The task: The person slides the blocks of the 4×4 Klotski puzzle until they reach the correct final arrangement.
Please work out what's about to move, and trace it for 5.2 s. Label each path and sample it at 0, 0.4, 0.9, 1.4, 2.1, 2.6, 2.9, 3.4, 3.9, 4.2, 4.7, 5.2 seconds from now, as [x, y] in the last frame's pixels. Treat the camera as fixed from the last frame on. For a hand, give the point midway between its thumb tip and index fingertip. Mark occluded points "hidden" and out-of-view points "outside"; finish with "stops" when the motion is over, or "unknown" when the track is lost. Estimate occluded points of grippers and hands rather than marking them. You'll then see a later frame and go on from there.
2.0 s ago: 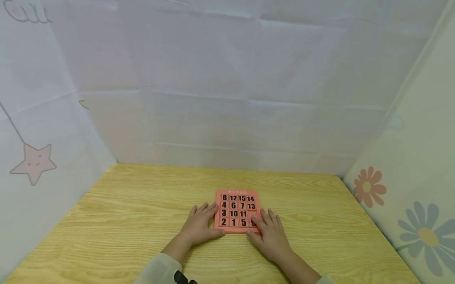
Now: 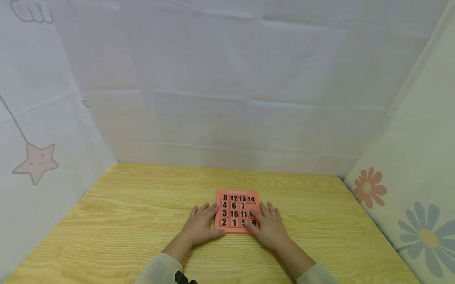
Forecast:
right hand: [242, 216] [244, 214] [243, 205] [242, 201] [242, 207] [242, 210] [242, 209] [235, 204] [231, 203] [233, 203] [236, 203] [239, 204]

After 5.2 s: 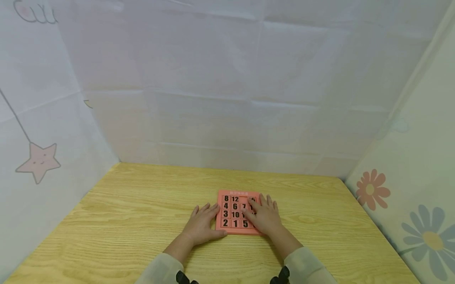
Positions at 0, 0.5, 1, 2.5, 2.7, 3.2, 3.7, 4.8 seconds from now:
right hand: [240, 204] [241, 204] [230, 204] [230, 205] [232, 205] [232, 205] [220, 203] [218, 204]

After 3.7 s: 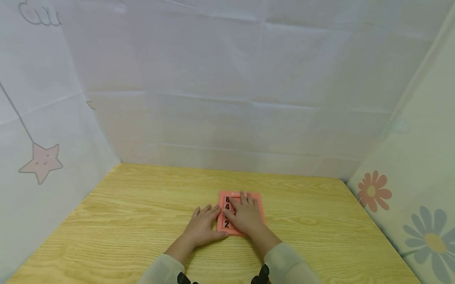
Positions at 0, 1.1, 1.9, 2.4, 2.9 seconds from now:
right hand: [221, 204] [219, 205] [225, 206] [224, 210] [221, 214]

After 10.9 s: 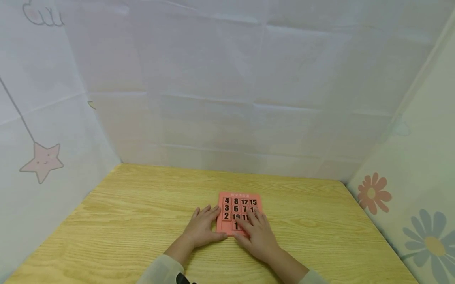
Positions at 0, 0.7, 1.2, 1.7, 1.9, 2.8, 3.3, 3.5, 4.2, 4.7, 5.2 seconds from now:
pink tile number 1: [236, 226] [234, 226] [229, 225] stops
pink tile number 5: hidden [246, 226] hidden hidden hidden [245, 227] [243, 226] [240, 227] [236, 226] stops
right hand: [229, 226] [229, 230] [224, 230] [223, 230] [229, 230] [241, 232] [237, 232] [235, 232] [231, 232] [246, 231] [251, 232]

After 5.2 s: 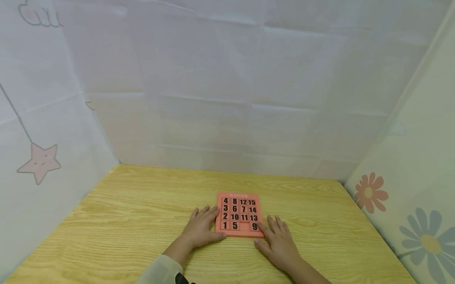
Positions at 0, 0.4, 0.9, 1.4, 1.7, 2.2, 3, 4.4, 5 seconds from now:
pink tile number 13: [254, 218] [254, 218] [254, 218] [254, 218] [254, 218] [253, 219] [254, 227] hidden [254, 227]
pink tile number 9: [255, 226] [250, 227] [245, 226] stops
right hand: [250, 232] [245, 232] [240, 232] [242, 227] [244, 222] [243, 221] [244, 229] [243, 213] [242, 219]

